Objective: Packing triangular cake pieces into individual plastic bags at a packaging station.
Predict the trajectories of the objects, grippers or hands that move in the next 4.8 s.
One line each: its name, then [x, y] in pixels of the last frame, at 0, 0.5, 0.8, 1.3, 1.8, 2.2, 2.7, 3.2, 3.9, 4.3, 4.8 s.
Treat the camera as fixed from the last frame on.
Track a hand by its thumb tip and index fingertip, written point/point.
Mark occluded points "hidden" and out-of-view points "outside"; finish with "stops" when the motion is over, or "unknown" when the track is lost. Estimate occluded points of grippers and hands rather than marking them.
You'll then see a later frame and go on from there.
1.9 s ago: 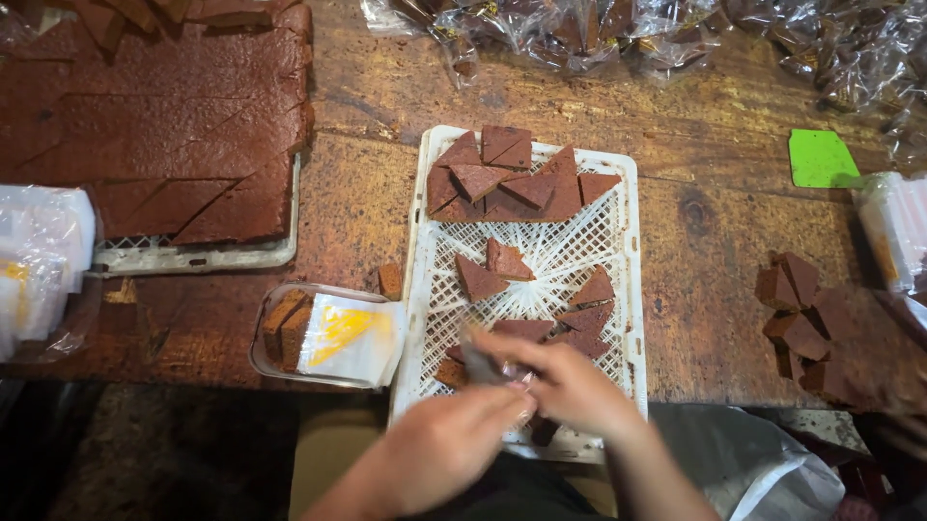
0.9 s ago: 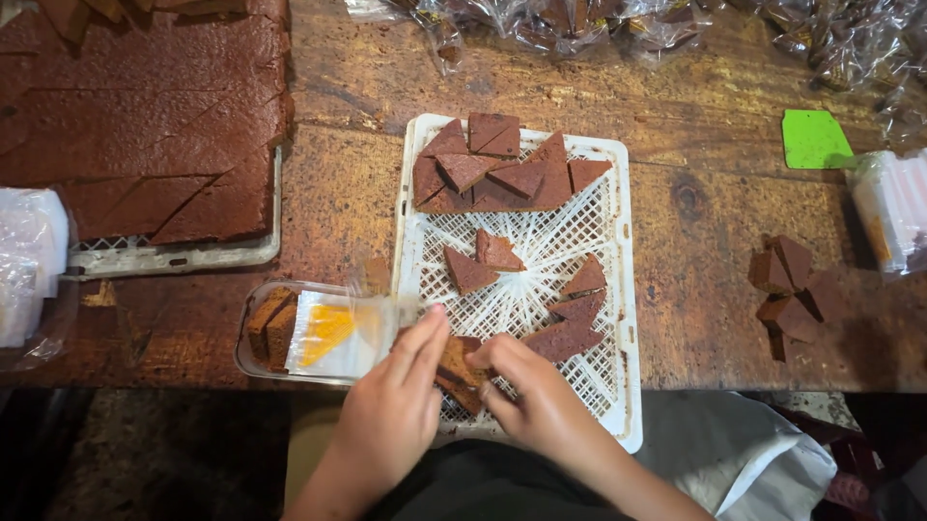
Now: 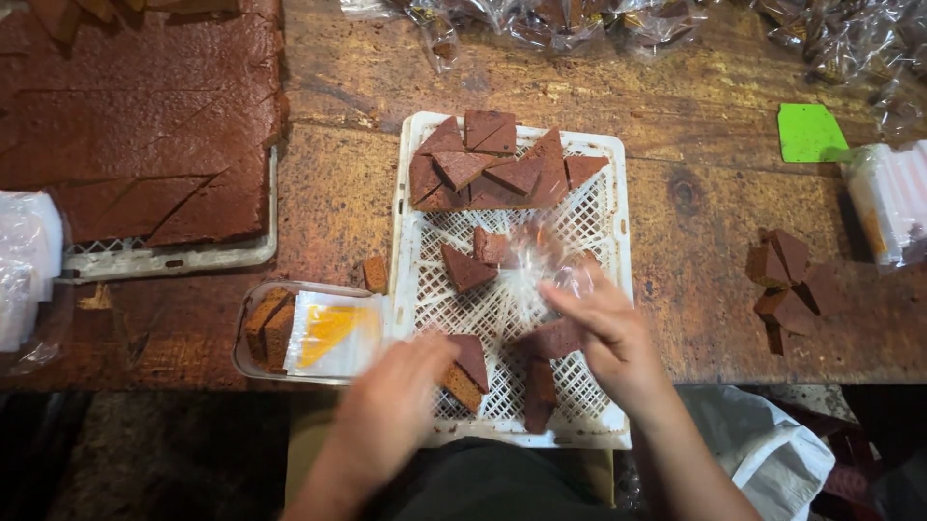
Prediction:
triangular cake piece: [561, 337] [564, 302] [523, 310] [520, 300] [480, 339] hidden hidden hidden hidden hidden hidden
triangular cake piece: [530, 346] [503, 338] [491, 335] [478, 308] [475, 318] [472, 329] [447, 359] [453, 113] hidden hidden hidden
clear plastic bag: [336, 334] [333, 333] [351, 328] [427, 307] [476, 338] hidden hidden hidden hidden hidden hidden
clear plastic bag: hidden hidden hidden hidden [327, 340] [325, 336] [325, 329] [437, 134] hidden hidden hidden
clear plastic bag: hidden hidden hidden hidden hidden hidden hidden [332, 332] [336, 314] outside hidden
left hand: [420, 377]/[452, 349] [362, 362]/[368, 359] [418, 376]/[446, 339] [474, 362]/[499, 327] [502, 397]/[533, 372] [373, 371]/[358, 379] [355, 363]/[376, 319] [354, 370]/[374, 339] [364, 347]/[378, 296] [351, 388]/[374, 371] [366, 363]/[369, 370]
right hand: [576, 318]/[550, 289] [559, 319]/[580, 303] [511, 326]/[527, 299] [537, 316]/[537, 294] [515, 374]/[528, 343] [581, 291]/[576, 270] [473, 375]/[465, 358] [490, 276]/[465, 224] [404, 356]/[375, 328] [559, 286]/[566, 239] [477, 357]/[485, 333]

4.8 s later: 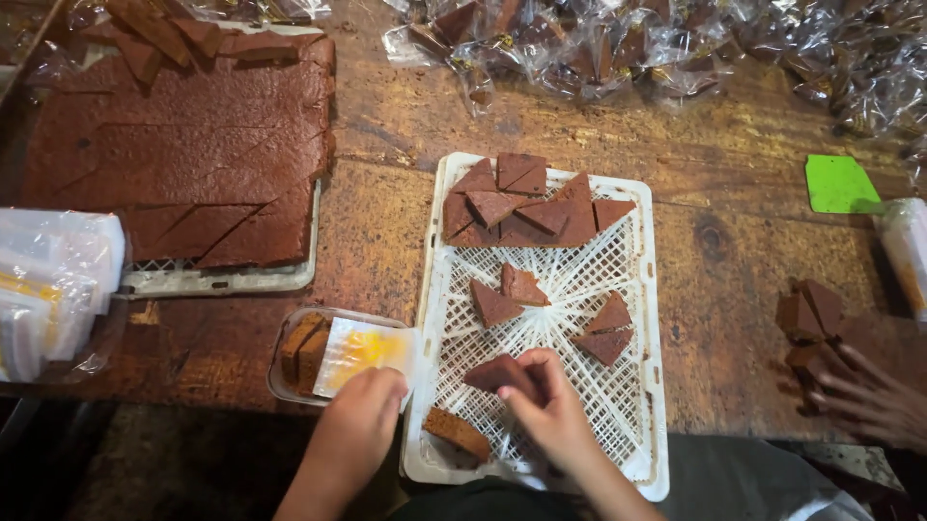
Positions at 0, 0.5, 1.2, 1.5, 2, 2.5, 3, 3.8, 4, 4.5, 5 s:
triangular cake piece: [500, 376] [472, 367] hidden hidden hidden hidden hidden hidden hidden hidden hidden
triangular cake piece: [458, 433] [470, 398] [487, 351] [462, 355] hidden hidden hidden hidden hidden hidden hidden
triangular cake piece: [521, 287] [521, 287] [521, 287] [521, 287] [517, 278] [453, 366] [523, 112] hidden hidden hidden hidden
triangular cake piece: [491, 304] [491, 304] [491, 304] [491, 304] [491, 304] [491, 304] [491, 304] [470, 360] [571, 184] hidden hidden
triangular cake piece: [610, 314] [610, 314] [610, 314] [610, 314] [610, 314] [610, 314] [610, 314] [610, 314] [610, 314] [544, 314] [523, 369]
clear plastic bag: [368, 357] [468, 383] hidden hidden hidden hidden hidden hidden hidden hidden hidden
clear plastic bag: hidden [367, 368] [365, 363] [462, 373] hidden hidden hidden hidden hidden hidden hidden
clear plastic bag: hidden hidden hidden [364, 362] [369, 360] [411, 330] [516, 127] hidden hidden hidden hidden
clear plastic bag: hidden hidden hidden hidden hidden hidden [366, 362] [475, 370] [572, 170] hidden hidden
clear plastic bag: hidden hidden hidden hidden hidden hidden hidden [368, 364] [365, 362] [370, 358] [525, 387]
left hand: [398, 392]/[399, 399] [468, 467]/[513, 431] [387, 390]/[402, 350] [474, 437]/[518, 397] [383, 395]/[395, 378] [425, 382]/[438, 323] [406, 404]/[412, 383] [473, 440]/[507, 405] [390, 395]/[402, 378] [398, 395]/[412, 365] [463, 430]/[492, 404]
right hand: [506, 393]/[514, 370] [494, 399]/[493, 369] [498, 370]/[493, 338] [489, 374]/[493, 345] [526, 292]/[514, 272] [485, 397]/[461, 372] [552, 303]/[561, 254] [488, 380]/[470, 341] [597, 303]/[620, 251] [533, 334]/[558, 292] [559, 392]/[508, 361]

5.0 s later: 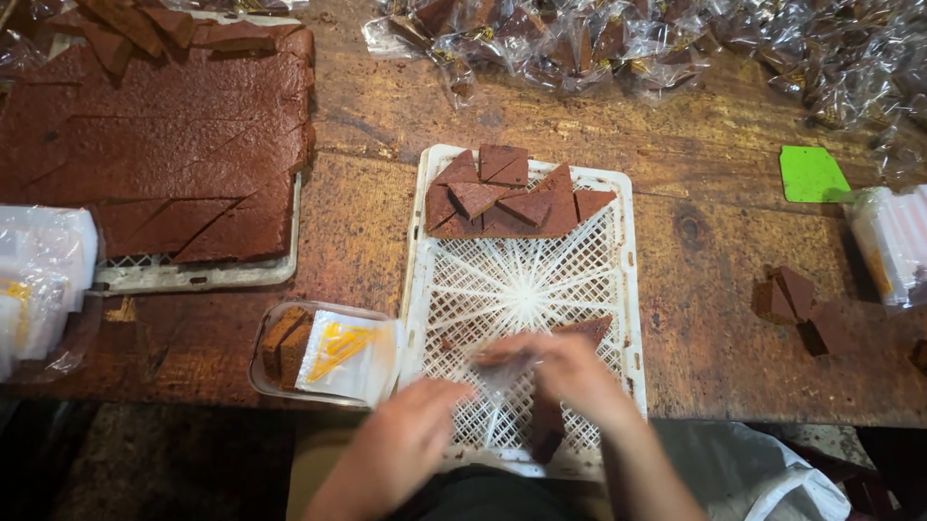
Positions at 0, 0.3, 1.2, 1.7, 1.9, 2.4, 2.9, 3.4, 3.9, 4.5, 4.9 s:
triangular cake piece: [587, 331] [587, 331] [544, 219] hidden hidden hidden hidden hidden hidden hidden hidden
square cake piece: hidden [547, 217] [535, 228] [529, 233] [551, 296] [562, 328] [559, 325] [618, 331] [556, 357] [549, 350] [557, 346]
triangular cake piece: [527, 207] [527, 207] [526, 215] [526, 218] [542, 277] [532, 255] [521, 231] stops
triangular cake piece: hidden hidden hidden [498, 232] [510, 286] [537, 289] stops
small cake fragment: [496, 359] [496, 359] [496, 359] [496, 359] [496, 359] [496, 359] [496, 359] [496, 359] [510, 363] [518, 364] [506, 361]
clear plastic bag: [348, 356] [349, 352] [536, 227] hidden hidden hidden hidden hidden hidden hidden hidden
left hand: [445, 418]/[473, 392] [378, 387]/[375, 387] [388, 397]/[417, 373] [350, 407]/[373, 386] [339, 394]/[363, 379] [362, 397]/[390, 372] [453, 393]/[467, 373] [469, 387]/[481, 368] [503, 371]/[506, 363] [516, 377]/[522, 347] [494, 365]/[506, 346]
right hand: [539, 379]/[489, 350] [599, 338]/[611, 277] [561, 296]/[550, 246] [532, 266]/[550, 232] [546, 337]/[564, 290] [570, 331]/[576, 307] [567, 335]/[577, 303] [624, 331]/[624, 313] [561, 355]/[568, 341] [557, 349]/[562, 331] [569, 349]/[578, 321]

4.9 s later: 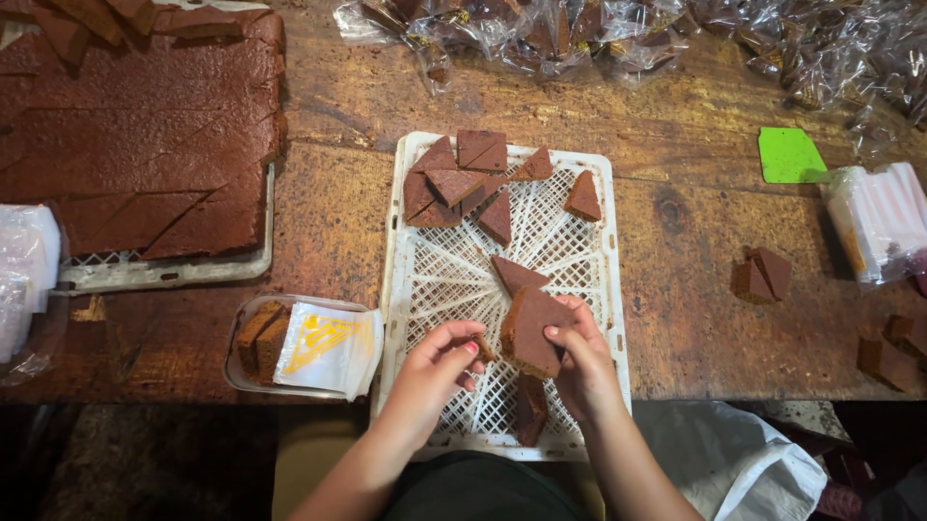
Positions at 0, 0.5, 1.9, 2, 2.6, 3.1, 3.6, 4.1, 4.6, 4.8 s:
square cake piece: [536, 331] [526, 333] [518, 330] [518, 330] [525, 326] [558, 305] [769, 313] [789, 361] stops
small cake fragment: [484, 347] [485, 346] [481, 339] [481, 340] [498, 349] [619, 339] [702, 332] [762, 327] [757, 309] [757, 309]
left hand: [472, 352]/[484, 332] [474, 353]/[472, 340] [472, 353]/[480, 330] [472, 351]/[478, 331] [493, 364]/[498, 345] [509, 368]/[517, 338] [437, 357]/[445, 335] [367, 346]/[375, 325] stops
right hand: [547, 334]/[556, 305] [535, 333]/[543, 306] [528, 334]/[540, 304] [527, 335]/[540, 304] [508, 355]/[535, 307] [545, 320]/[567, 283] [794, 294]/[801, 296] [790, 346]/[822, 390] [794, 360]/[836, 379] [806, 363]/[840, 384]

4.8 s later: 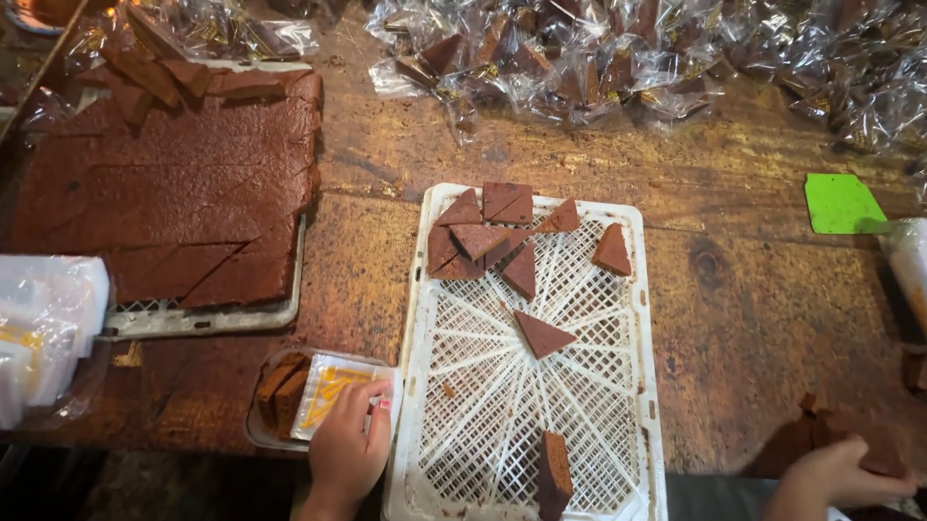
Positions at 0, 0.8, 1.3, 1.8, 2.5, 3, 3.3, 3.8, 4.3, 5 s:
square cake piece: [855, 440] [881, 366] [881, 366] hidden hidden hidden hidden hidden hidden hidden
triangular cake piece: [477, 240] [477, 240] [477, 240] [477, 240] [460, 359] [442, 380] stops
triangular cake piece: hidden hidden hidden hidden hidden hidden hidden [593, 303] [575, 335] [470, 394]
joined pair of cake triangles: hidden hidden hidden hidden [460, 236] [458, 279] [461, 336] [471, 338] stops
clear plastic bag: [343, 395] [343, 395] [343, 395] [343, 395] [343, 395] [343, 395] [343, 395] [343, 395] [347, 401] [476, 402]
left hand: [378, 410]/[386, 386] [375, 415]/[385, 392] [375, 415]/[386, 394] [375, 416]/[386, 394] [377, 418]/[389, 393] [379, 420]/[388, 394] [391, 424]/[369, 416] [396, 434]/[388, 423] [372, 425]/[380, 412] [475, 493]/[516, 441]
right hand: [869, 445]/[912, 474] [825, 416]/[828, 418] [825, 414]/[824, 423] [797, 377]/[825, 379] [488, 236]/[496, 262] [436, 248]/[464, 247] [490, 328]/[491, 308] [597, 326]/[613, 323] [593, 349]/[593, 330] [500, 443]/[492, 378]

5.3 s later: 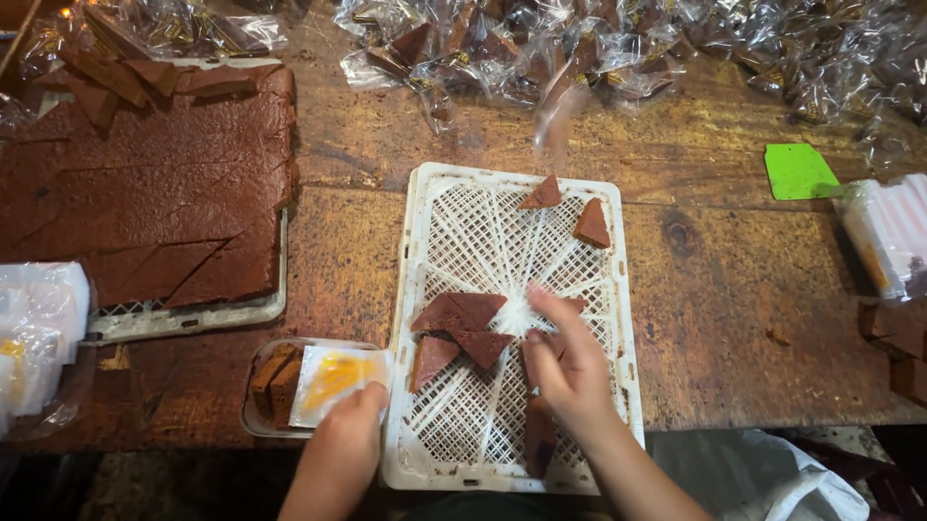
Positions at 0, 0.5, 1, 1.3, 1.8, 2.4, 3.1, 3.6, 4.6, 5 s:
triangular cake piece: [432, 359] [438, 345] [489, 333] hidden hidden hidden hidden hidden hidden hidden
triangular cake piece: [485, 349] [479, 348] [473, 348] [469, 348] [444, 402] hidden hidden hidden hidden hidden
triangular cake piece: [572, 307] [572, 307] [572, 307] [572, 307] [572, 307] [562, 314] [512, 356] hidden hidden hidden
triangular cake piece: [540, 356] [540, 356] [540, 356] [540, 356] [540, 356] [540, 356] [525, 368] [515, 375] hidden hidden
triangular cake piece: [568, 371] [568, 371] [568, 371] [568, 371] [568, 371] [568, 371] hidden hidden [561, 369] [439, 412]
clear plastic bag: [342, 386] [344, 387] [492, 350] hidden hidden hidden hidden hidden hidden hidden
clear plastic bag: hidden hidden [335, 389] [337, 389] [371, 361] hidden hidden hidden hidden hidden
clear plastic bag: hidden hidden hidden hidden hidden [337, 389] [516, 360] hidden hidden hidden
clear plastic bag: hidden hidden hidden hidden hidden hidden hidden hidden [339, 387] [369, 383]
left hand: [375, 426]/[382, 413] [368, 415]/[387, 379] [409, 415]/[419, 393] [375, 416]/[376, 425] [406, 407]/[424, 368] [369, 422]/[380, 412] [415, 449]/[416, 395] [364, 414]/[360, 404] [361, 415]/[370, 408] [411, 422]/[427, 364]
right hand: [537, 339]/[532, 294] [473, 370]/[444, 349] [525, 356]/[498, 317] [484, 380]/[475, 341] [442, 418]/[436, 409] [564, 331]/[549, 288] [541, 361]/[513, 344] [512, 400]/[518, 386] [558, 385]/[575, 322] [469, 444]/[439, 412]

